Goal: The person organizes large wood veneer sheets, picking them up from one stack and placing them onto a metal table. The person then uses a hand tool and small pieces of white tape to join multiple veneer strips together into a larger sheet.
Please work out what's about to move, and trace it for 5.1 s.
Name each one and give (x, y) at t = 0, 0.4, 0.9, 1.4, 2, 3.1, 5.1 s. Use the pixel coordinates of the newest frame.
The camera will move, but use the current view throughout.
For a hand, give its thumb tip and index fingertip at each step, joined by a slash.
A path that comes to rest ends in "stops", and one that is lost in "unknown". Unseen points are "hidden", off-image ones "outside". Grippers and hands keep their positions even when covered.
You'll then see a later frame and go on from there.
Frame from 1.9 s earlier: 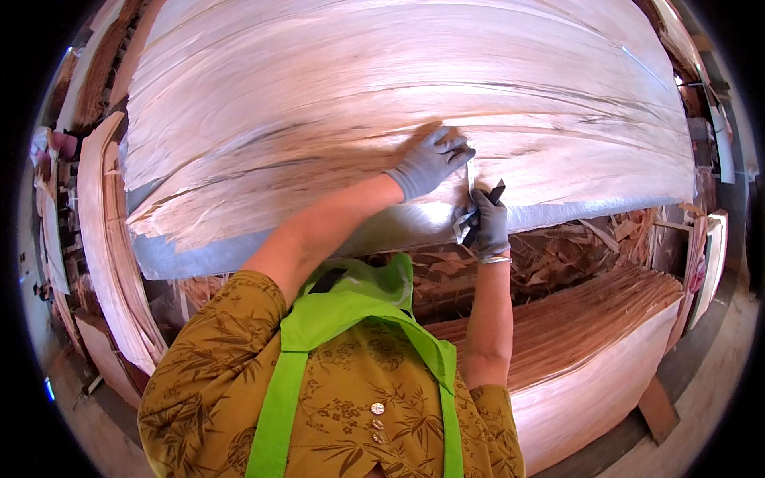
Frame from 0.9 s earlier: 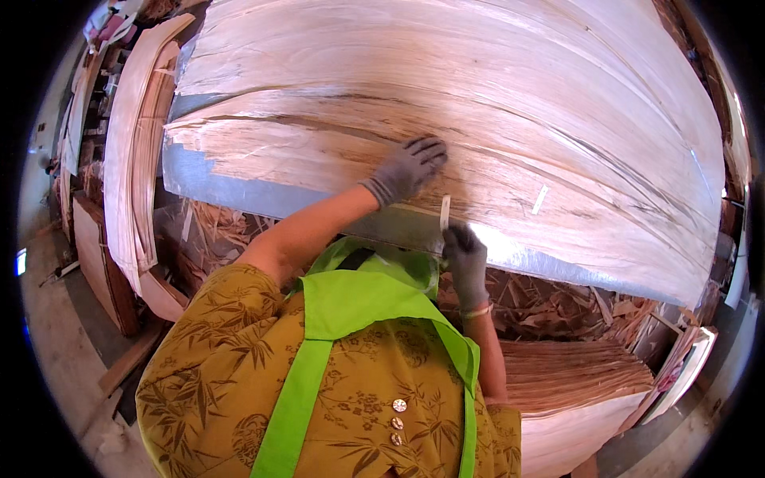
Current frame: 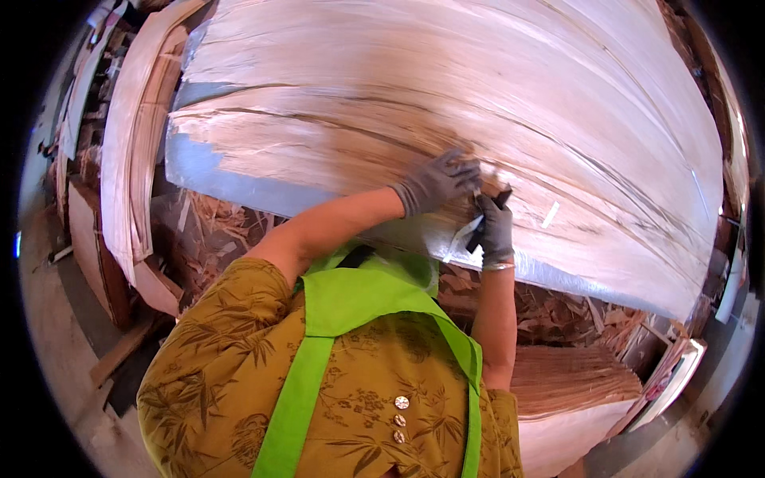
black utility knife: (489, 217) (445, 251) (439, 205) (487, 176) (428, 166) (373, 160) (499, 149)
long white tape strip: (466, 227) (435, 235) (422, 203) (462, 191) (413, 178) (366, 177) (474, 166)
left hand: (462, 191)/(478, 183) (459, 198)/(478, 188) (389, 180)/(396, 153) (402, 176)/(416, 154) (390, 158)/(398, 140) (327, 161)/(323, 134) (393, 144)/(401, 117)
right hand: (481, 197)/(476, 198) (437, 243)/(438, 236) (428, 200)/(426, 202) (475, 157)/(473, 163) (417, 150)/(415, 158) (357, 144)/(357, 150) (493, 127)/(488, 129)

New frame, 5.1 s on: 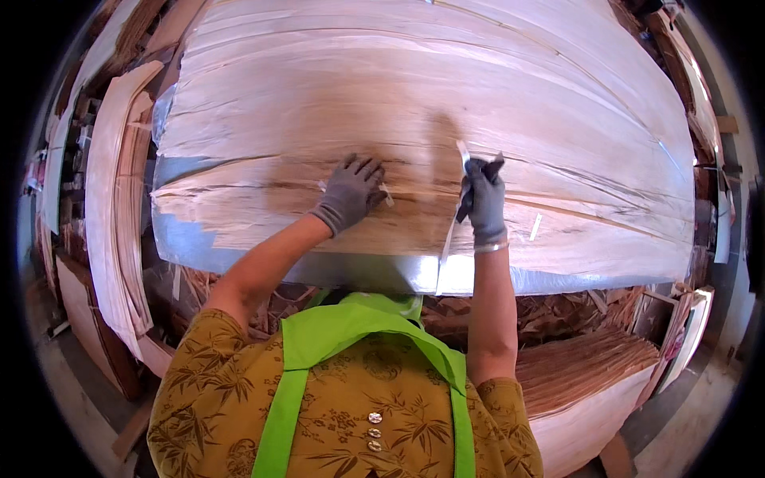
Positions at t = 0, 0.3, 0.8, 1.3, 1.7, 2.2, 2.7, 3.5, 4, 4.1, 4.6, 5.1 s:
black utility knife: (479, 185) (463, 173) (468, 194) (521, 273) (618, 295) (607, 245) (575, 193) (578, 208) (580, 209) (582, 210) (581, 199) (578, 206)
long white tape strip: (459, 206) (450, 198) (447, 200) (483, 274) (590, 303) (596, 255) (564, 215) (561, 219) (563, 220) (564, 220) (563, 222) (557, 222)
left hand: (378, 197)/(382, 169) (394, 178)/(398, 150) (426, 164)/(443, 155) (409, 160)/(428, 153) (556, 228)/(562, 198) (564, 213)/(565, 190) (551, 172)/(551, 164) (554, 176)/(551, 169) (555, 172)/(551, 168) (555, 171)/(553, 164) (556, 173)/(558, 164) (560, 173)/(569, 160)
right hand: (471, 165)/(466, 167) (449, 153)/(447, 158) (454, 177)/(453, 186) (519, 254)/(516, 258) (613, 282)/(612, 280) (600, 234)/(597, 236) (567, 176)/(563, 179) (573, 188)/(569, 188) (577, 189)/(571, 189) (578, 190)/(572, 189) (576, 181)/(571, 183) (572, 186)/(567, 188)

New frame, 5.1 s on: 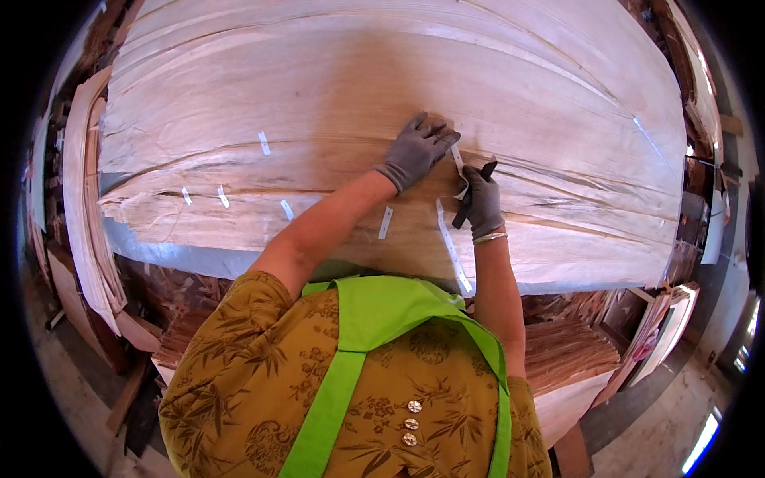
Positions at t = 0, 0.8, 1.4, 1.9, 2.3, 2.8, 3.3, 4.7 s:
black utility knife: (475, 192) (476, 197) (476, 199) (477, 199) (476, 197) (471, 204) (491, 244) (606, 257)
long white tape strip: (441, 213) (441, 210) (440, 210) (440, 209) (439, 211) (439, 205) (446, 229) (601, 263)
left hand: (444, 151)/(457, 134) (435, 158)/(440, 128) (431, 156)/(429, 149) (432, 152)/(428, 146) (433, 150)/(435, 134) (435, 163)/(450, 156) (428, 161)/(445, 153) (560, 175)/(556, 168)
right hand: (466, 166)/(461, 168) (467, 170)/(465, 178) (469, 173)/(465, 178) (468, 175)/(464, 178) (464, 176)/(462, 178) (460, 184)/(458, 191) (497, 221)/(493, 228) (605, 252)/(601, 253)

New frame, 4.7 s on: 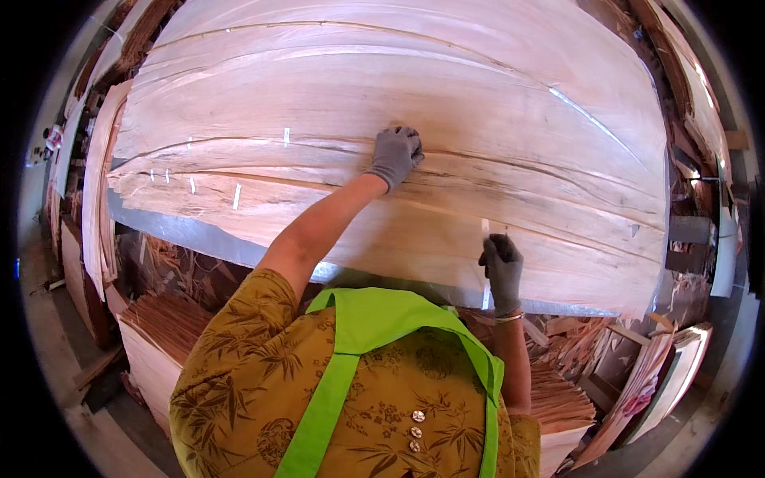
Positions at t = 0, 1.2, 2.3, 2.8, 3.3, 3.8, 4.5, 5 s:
black utility knife: (494, 249) (442, 207) (605, 294) (586, 239) (558, 194) (531, 223) (605, 266) (603, 224)
long white tape strip: (485, 257) (430, 211) (557, 282) (574, 263) (544, 216) (523, 212) (601, 247) (582, 219)
left hand: (421, 156)/(416, 149) (426, 163)/(441, 160) (529, 178)/(524, 169) (535, 173)/(536, 159) (533, 175)/(539, 162) (533, 180)/(544, 175) (569, 245)/(581, 222) (589, 198)/(602, 195)
right hand: (488, 241)/(484, 243) (427, 189)/(427, 194) (609, 277)/(605, 278) (582, 230)/(577, 237) (548, 176)/(546, 182) (522, 203)/(521, 206) (605, 249)/(601, 250) (602, 203)/(597, 208)

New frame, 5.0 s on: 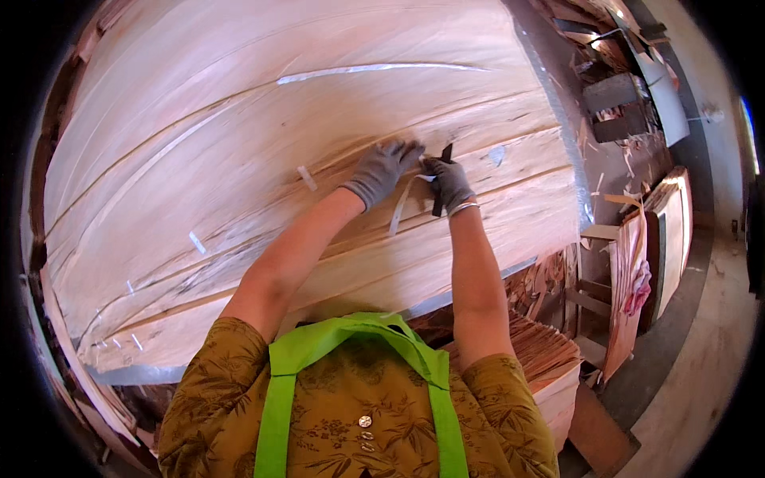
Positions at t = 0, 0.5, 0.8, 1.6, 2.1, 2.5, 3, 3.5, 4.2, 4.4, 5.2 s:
black utility knife: (442, 179) (414, 220) (465, 221) (523, 152) (544, 193) (602, 331) (528, 390) (551, 355) (569, 322) (538, 297) (502, 277)
long white tape strip: (408, 191) (397, 209) (438, 229) (507, 141) (529, 187) (601, 320) (517, 392) hidden hidden hidden hidden
left hand: (398, 165)/(417, 149) (402, 172)/(424, 162) (402, 172)/(420, 162) (489, 133)/(503, 124) (475, 133)/(493, 123) (493, 244)/(509, 225) (454, 290)/(471, 272) (483, 294)/(497, 279) (576, 229)/(585, 217) (578, 209)/(578, 201) (564, 187)/(556, 165)
right hand: (426, 157)/(424, 165) (404, 197)/(401, 203) (458, 200)/(456, 205) (514, 132)/(515, 140) (539, 179)/(534, 184) (598, 328)/(598, 324) (522, 397)/(518, 393) (497, 382)/(492, 375) (571, 313)/(569, 309) (534, 295)/(532, 292) (499, 276)/(498, 274)

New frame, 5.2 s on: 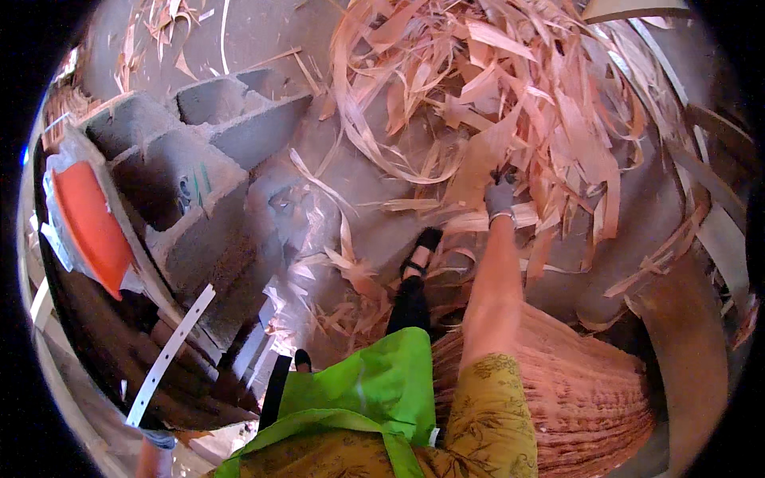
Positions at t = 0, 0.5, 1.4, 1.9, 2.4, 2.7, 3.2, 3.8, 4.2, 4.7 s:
black utility knife: (500, 178) (467, 189) outside (183, 464) (100, 337) (103, 300) (129, 347) (139, 335) (119, 317) (138, 354)
small tapered veneer piece: (484, 158) (472, 166) outside (168, 426) (141, 372) (140, 355) (139, 367) (142, 371) (135, 370) (134, 364)
left hand: (115, 360)/(99, 334) (137, 367)/(107, 339) (155, 421)/(108, 372) (153, 418)/(151, 411) (154, 380)/(155, 375) (155, 374)/(145, 370) (153, 363)/(144, 359) stops
right hand: (489, 183)/(491, 175) (454, 186)/(460, 183) outside (197, 460)/(182, 441) (113, 344)/(111, 338) (118, 310)/(113, 302) (129, 350)/(128, 344) (134, 337)/(132, 328) (119, 328)/(114, 315) (140, 361)/(135, 349)

